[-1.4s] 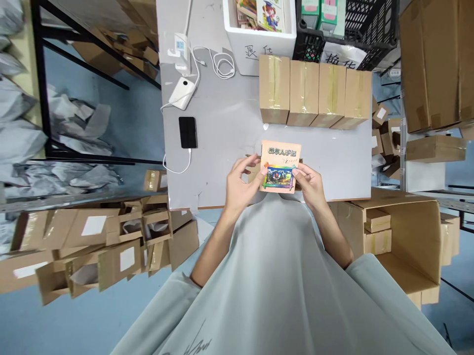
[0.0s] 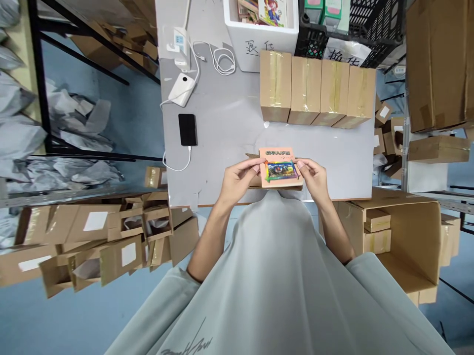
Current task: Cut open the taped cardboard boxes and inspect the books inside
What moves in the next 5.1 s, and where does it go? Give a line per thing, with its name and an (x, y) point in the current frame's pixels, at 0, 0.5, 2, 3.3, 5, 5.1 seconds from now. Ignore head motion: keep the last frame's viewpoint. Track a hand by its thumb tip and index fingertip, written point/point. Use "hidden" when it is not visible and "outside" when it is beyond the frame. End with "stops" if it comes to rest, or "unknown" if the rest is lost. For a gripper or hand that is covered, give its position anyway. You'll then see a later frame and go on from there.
pink picture book: (279, 167) (277, 163) outside hidden hidden hidden
open cardboard box with wrapping inside: (273, 179) (273, 179) (273, 179) (262, 179) (170, 243) (167, 239)
left hand: (263, 165)/(265, 162) (260, 160)/(265, 160) (226, 150)/(220, 140) (208, 198)/(210, 196) outside (82, 351)/(87, 345)
right hand: (298, 161)/(291, 164) (293, 163)/(287, 160) (305, 138)/(305, 138) (271, 193)/(279, 198) (68, 310)/(86, 300) unknown

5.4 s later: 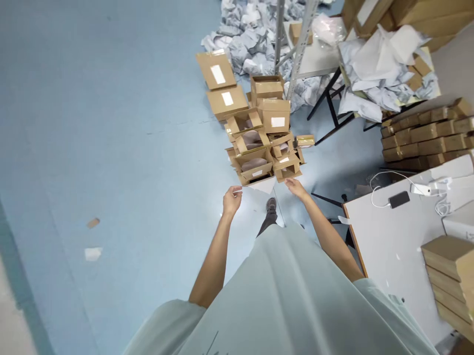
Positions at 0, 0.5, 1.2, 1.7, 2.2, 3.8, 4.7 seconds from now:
taped cardboard box with white label: (453, 318) (453, 318) (453, 318) (453, 318) (453, 318) (429, 328) (395, 270)
left hand: (239, 194)/(241, 188) (312, 204)/(316, 200) (409, 299)/(406, 291) (440, 317)/(440, 316) (454, 328)/(447, 319) (438, 307)/(432, 300) (393, 256)/(391, 250)
right hand: (284, 181)/(282, 182) (344, 230)/(338, 225) (420, 322)/(403, 304) (444, 324)/(439, 316) (449, 328)/(446, 324) (435, 345)/(433, 350) (393, 297)/(405, 285)

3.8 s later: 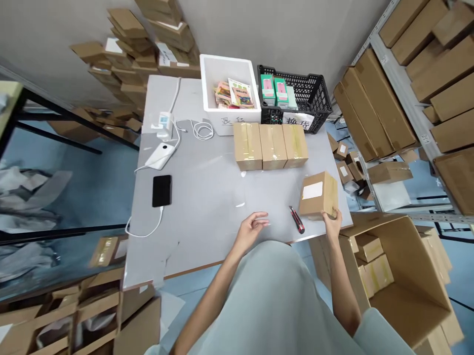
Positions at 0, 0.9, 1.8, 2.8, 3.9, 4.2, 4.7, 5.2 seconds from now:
taped cardboard box with white label: (318, 195) (240, 232) (244, 226) (247, 223) (245, 217) (247, 216) (245, 214) (245, 222)
left hand: (264, 223)/(266, 215) (215, 240)/(215, 233) (221, 241)/(219, 231) (224, 249)/(226, 238) (215, 222)/(220, 223) (223, 236)/(220, 227) (232, 236)/(229, 231) (220, 231)/(223, 228)
right hand: (322, 211)/(331, 206) (270, 245)/(262, 224) (266, 227)/(267, 228) (273, 234)/(268, 229) (273, 208)/(271, 210) (273, 220)/(273, 212) (267, 221)/(268, 212) (268, 220)/(267, 221)

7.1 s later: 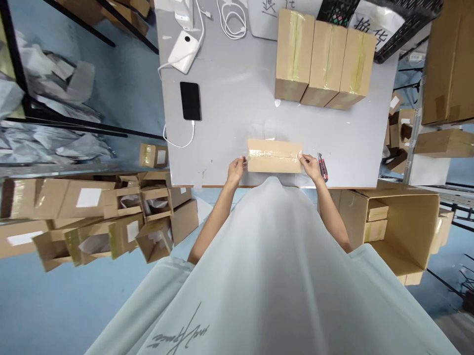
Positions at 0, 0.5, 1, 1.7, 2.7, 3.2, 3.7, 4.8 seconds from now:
taped cardboard box with white label: (274, 156) (290, 156) (282, 157) (276, 158) (275, 161) (275, 162) (276, 146) (274, 159)
left hand: (242, 154)/(247, 159) (263, 152)/(265, 156) (264, 157)/(261, 153) unknown
right hand: (298, 153)/(296, 159) (316, 154)/(317, 151) (298, 157)/(292, 161) (299, 142)/(285, 150) (293, 156)/(289, 157) (294, 142)/(283, 146) (295, 149)/(293, 141) (297, 143)/(284, 149)

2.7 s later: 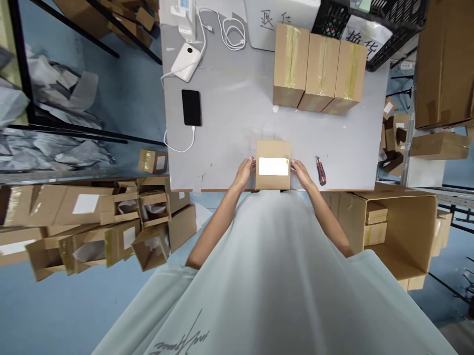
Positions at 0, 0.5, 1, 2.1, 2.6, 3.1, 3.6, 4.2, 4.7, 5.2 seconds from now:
taped cardboard box with white label: (273, 165) (273, 165) (274, 149) (273, 162) (277, 155) (276, 157) stops
taped cardboard box: (290, 64) (290, 64) (290, 64) (290, 64) (290, 64) (290, 64) (290, 64) (291, 58) (316, 69) (322, 73)
taped cardboard box: (321, 71) (321, 71) (321, 71) (321, 71) (321, 71) (321, 71) (321, 71) (324, 67) (346, 78) (356, 77)
taped cardboard box: (349, 76) (349, 76) (349, 76) (349, 76) (349, 76) (349, 76) (349, 76) (354, 72) (373, 85) (388, 80)
left hand: (251, 155)/(256, 159) (250, 141)/(261, 146) (255, 149)/(255, 145) (252, 144)/(261, 155) unknown
right hand: (291, 159)/(287, 161) (292, 145)/(281, 149) (292, 151)/(290, 144) (294, 146)/(282, 153) (302, 146)/(295, 151) (291, 155)/(288, 151) (308, 138)/(307, 136) (342, 91)/(347, 101) (356, 107)/(359, 112) unknown

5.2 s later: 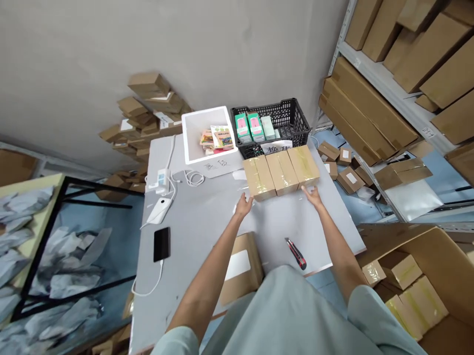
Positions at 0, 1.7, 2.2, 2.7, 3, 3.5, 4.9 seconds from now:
taped cardboard box with white label: (240, 267) (240, 263) (240, 266) (241, 268) (232, 273) (229, 275) (241, 269)
red and black utility knife: (296, 253) (233, 250) (269, 268) (265, 248) (243, 267) (222, 284) (290, 248)
left hand: (255, 194)/(247, 192) (260, 293)/(262, 275) (218, 264)/(221, 256) (230, 285)/(229, 275) (230, 284)/(229, 269) (231, 285)/(229, 267) (225, 286)/(225, 263)

